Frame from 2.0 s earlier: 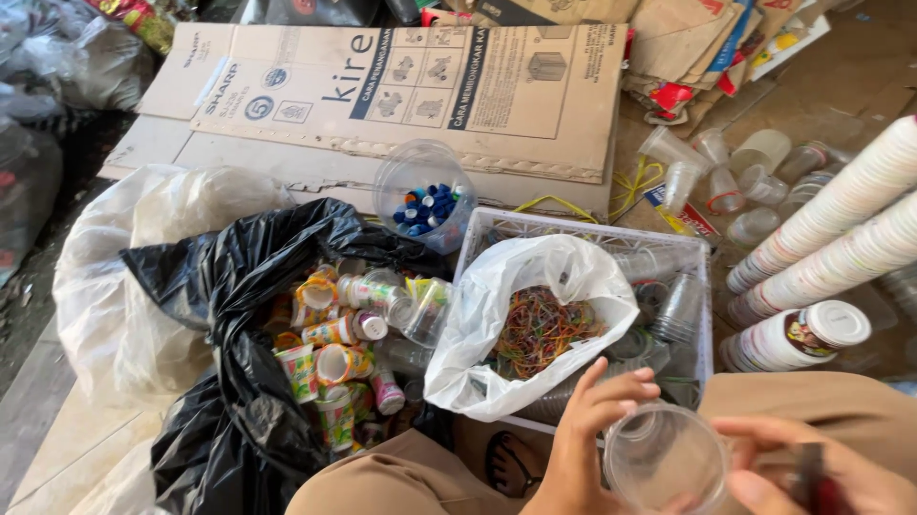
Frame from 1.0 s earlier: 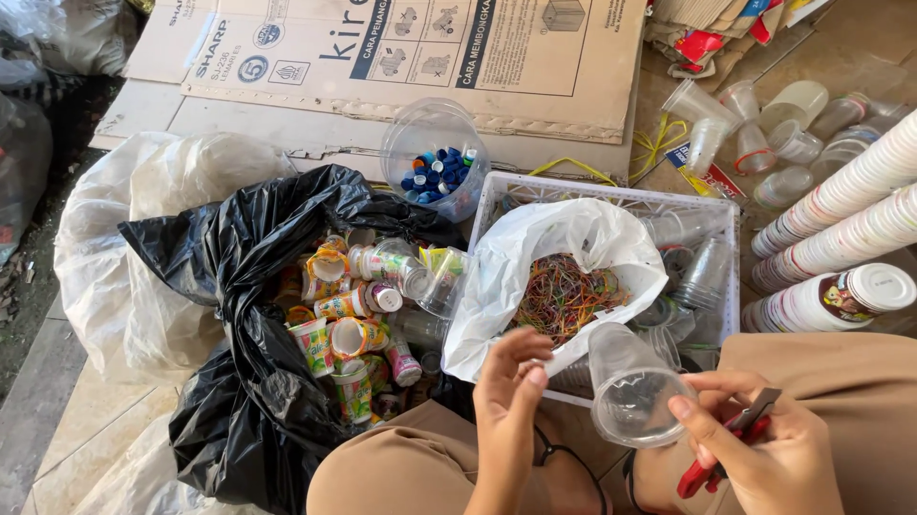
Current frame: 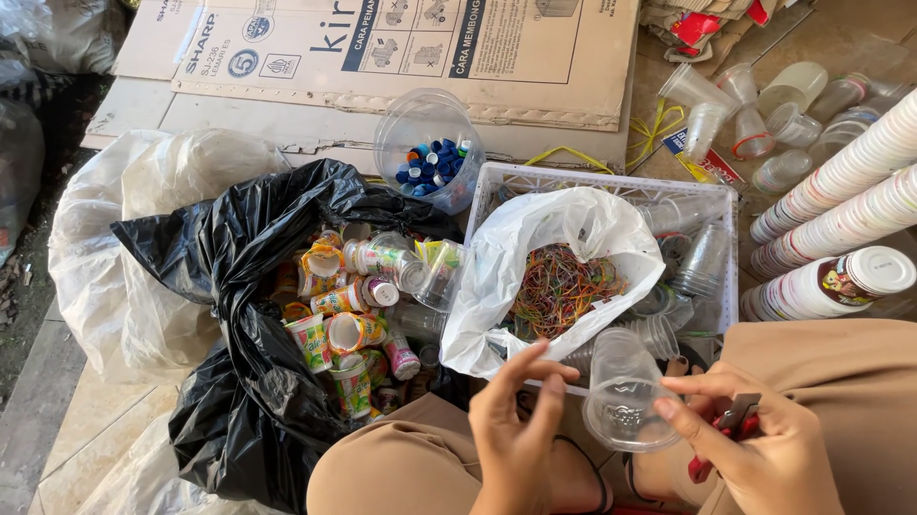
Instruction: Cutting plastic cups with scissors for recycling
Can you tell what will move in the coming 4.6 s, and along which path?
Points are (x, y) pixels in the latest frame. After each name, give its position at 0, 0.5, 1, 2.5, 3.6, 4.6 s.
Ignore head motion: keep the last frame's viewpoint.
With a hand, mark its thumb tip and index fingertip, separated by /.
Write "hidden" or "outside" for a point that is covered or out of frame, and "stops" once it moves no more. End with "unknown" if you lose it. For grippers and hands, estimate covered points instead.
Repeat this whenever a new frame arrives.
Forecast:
clear plastic cup: (628, 391) (631, 392) (639, 391) (630, 376) (589, 350) (545, 397)
red utility knife: (724, 436) (724, 437) (731, 434) (724, 434) (707, 437) (644, 474)
left hand: (564, 384)/(547, 344) (550, 379)/(490, 303) (593, 427)/(594, 422) (551, 371)/(574, 342) (555, 381)/(622, 376) (553, 472)/(567, 369)
right hand: (669, 422)/(667, 396) (674, 416)/(672, 397) (685, 407)/(683, 381) (675, 412)/(679, 387) (716, 409)/(693, 372) (639, 448)/(605, 444)

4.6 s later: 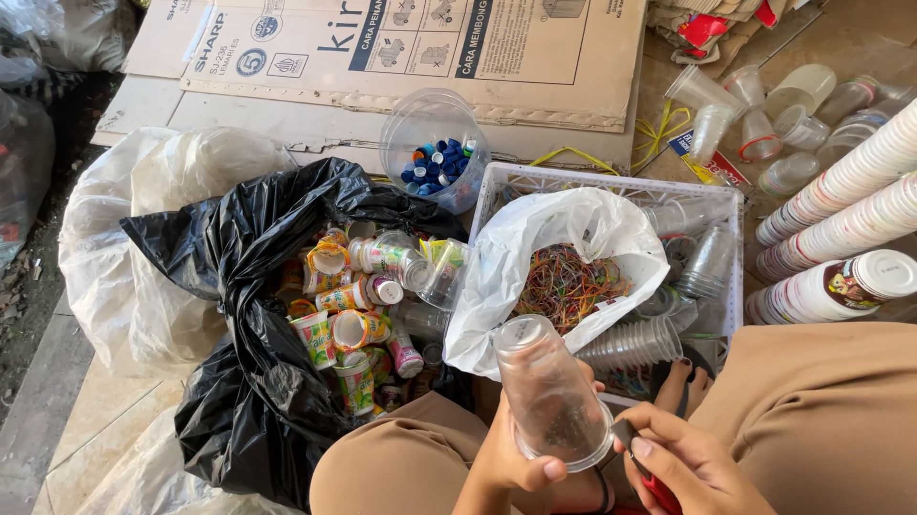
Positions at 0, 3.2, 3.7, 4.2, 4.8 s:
clear plastic cup: (552, 393) (557, 373) (562, 385) (573, 409) (576, 404)
red utility knife: (648, 472) hidden hidden (635, 449) (643, 470)
left hand: (559, 468)/(573, 367) (579, 370)/(579, 387) unknown
right hand: (643, 447)/(608, 442) (664, 426)/(660, 419) unknown

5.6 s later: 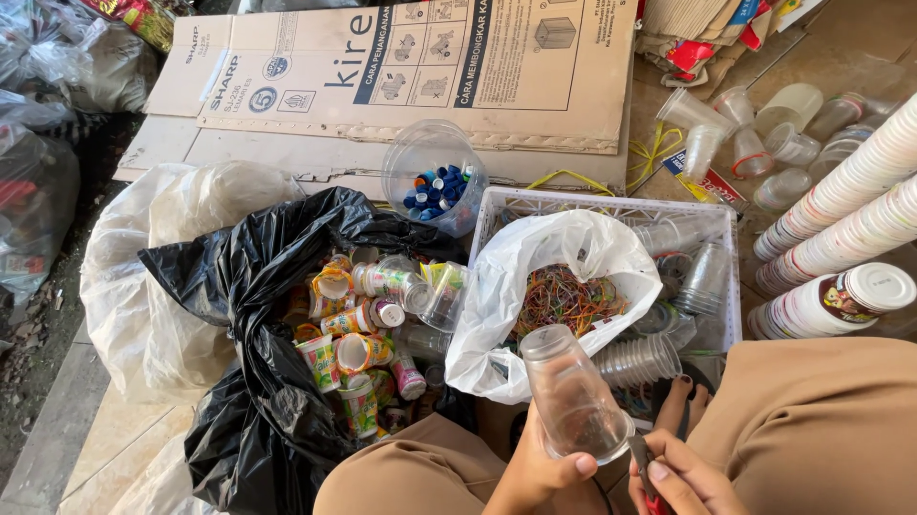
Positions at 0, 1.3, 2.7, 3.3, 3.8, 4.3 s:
clear plastic cup: (573, 396) (580, 387) (577, 380) (583, 381) (574, 380) (593, 419)
red utility knife: (648, 479) (658, 472) (662, 475) (665, 473) (674, 467) (682, 482)
left hand: (589, 462)/(579, 360) (611, 448)/(576, 355) (616, 436)/(579, 356) (616, 436)/(576, 360) (610, 436)/(569, 359) (646, 485)/(600, 380)
right hand: (655, 467)/(631, 468) (660, 453)/(635, 449) (664, 452)/(636, 448) (666, 448)/(634, 441) (682, 435)/(651, 439) (673, 483)/(657, 445)

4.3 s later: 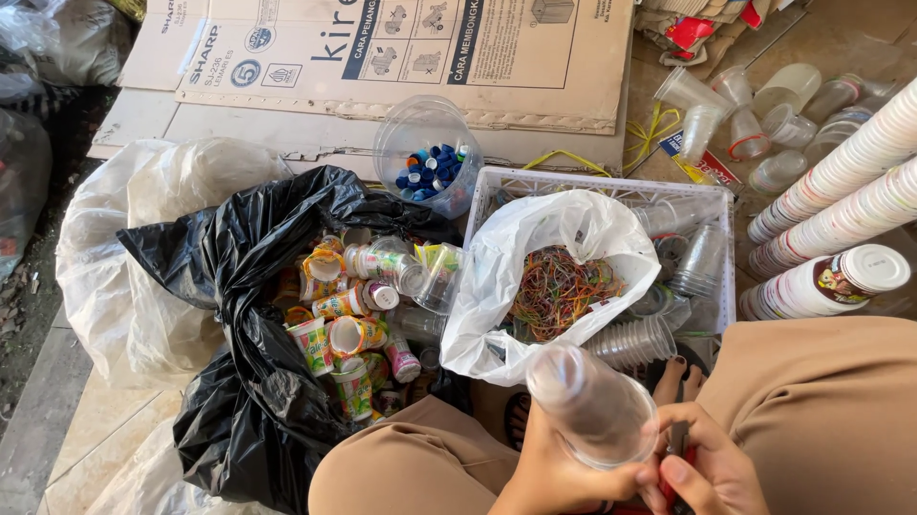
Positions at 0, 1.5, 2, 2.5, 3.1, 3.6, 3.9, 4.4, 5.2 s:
clear plastic cup: (590, 405) (429, 338) (567, 363) (556, 351) (549, 350) stops
red utility knife: (676, 465) (629, 312) (642, 410) (655, 433) (633, 448) stops
left hand: (645, 471)/(597, 365) (481, 360)/(443, 318) (540, 405)/(559, 341) (525, 358)/(576, 337) (512, 353)/(572, 338) (522, 360)/(566, 336) (522, 364)/(561, 336) (520, 365)/(550, 327) (527, 373)/(554, 327)
right hand: (668, 466)/(651, 429) (594, 283)/(593, 267) (593, 384)/(587, 343) (655, 369)/(645, 366) (629, 417)/(603, 414) (631, 418)/(608, 419) (629, 418)/(607, 422) (636, 414)/(615, 420) (631, 413)/(609, 411)

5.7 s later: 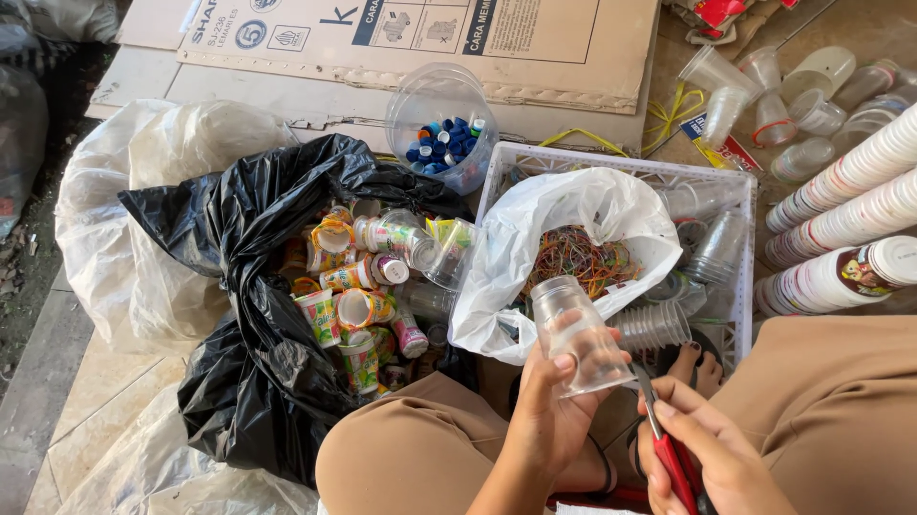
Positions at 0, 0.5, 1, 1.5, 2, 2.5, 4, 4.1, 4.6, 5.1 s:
red utility knife: (669, 443) (666, 448) (664, 445) (662, 448) (662, 450) (661, 447) (660, 442) (660, 445) (654, 465) (642, 453)
left hand: (566, 364)/(576, 311) (568, 363)/(569, 309) (579, 368)/(569, 308) (582, 371)/(561, 307) (584, 371)/(561, 309) (585, 370)/(557, 308) (581, 357)/(545, 303) (579, 359)/(543, 303) (575, 378)/(575, 323) (573, 360)/(565, 314)
right hand: (666, 408)/(643, 408) (662, 410)/(639, 411) (660, 409)/(637, 407) (656, 414)/(631, 408) (656, 414)/(632, 413) (655, 411)/(632, 408) (658, 406)/(635, 401) (655, 408)/(633, 404) (642, 429)/(615, 430) (637, 418)/(611, 417)

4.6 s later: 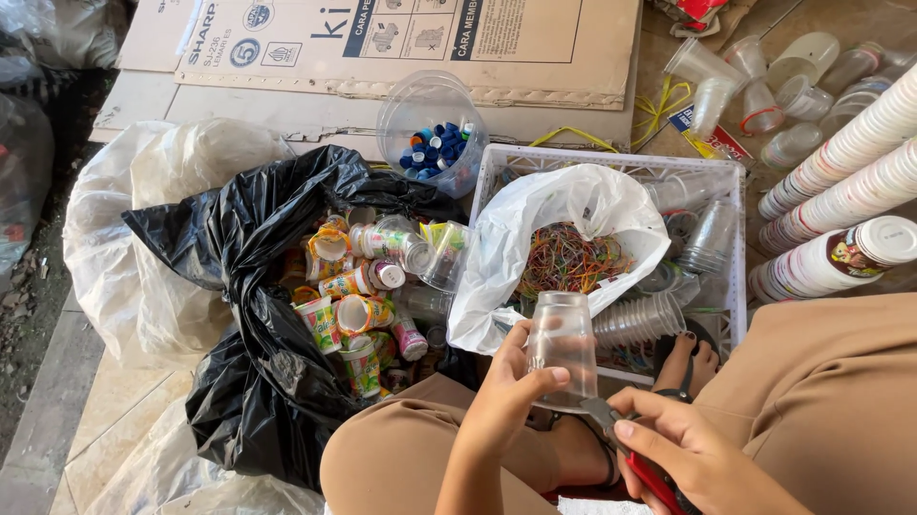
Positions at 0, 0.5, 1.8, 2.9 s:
clear plastic cup: (563, 352) (558, 338) (536, 333) (554, 339)
red utility knife: (640, 463) (628, 452) (633, 459) (645, 443)
left hand: (557, 380)/(559, 326) (556, 363)/(550, 318) (545, 353)/(514, 306) (570, 366)/(529, 311)
right hand: (627, 429)/(602, 430) (622, 418)/(598, 417) (623, 414)/(604, 408) (638, 405)/(618, 400)

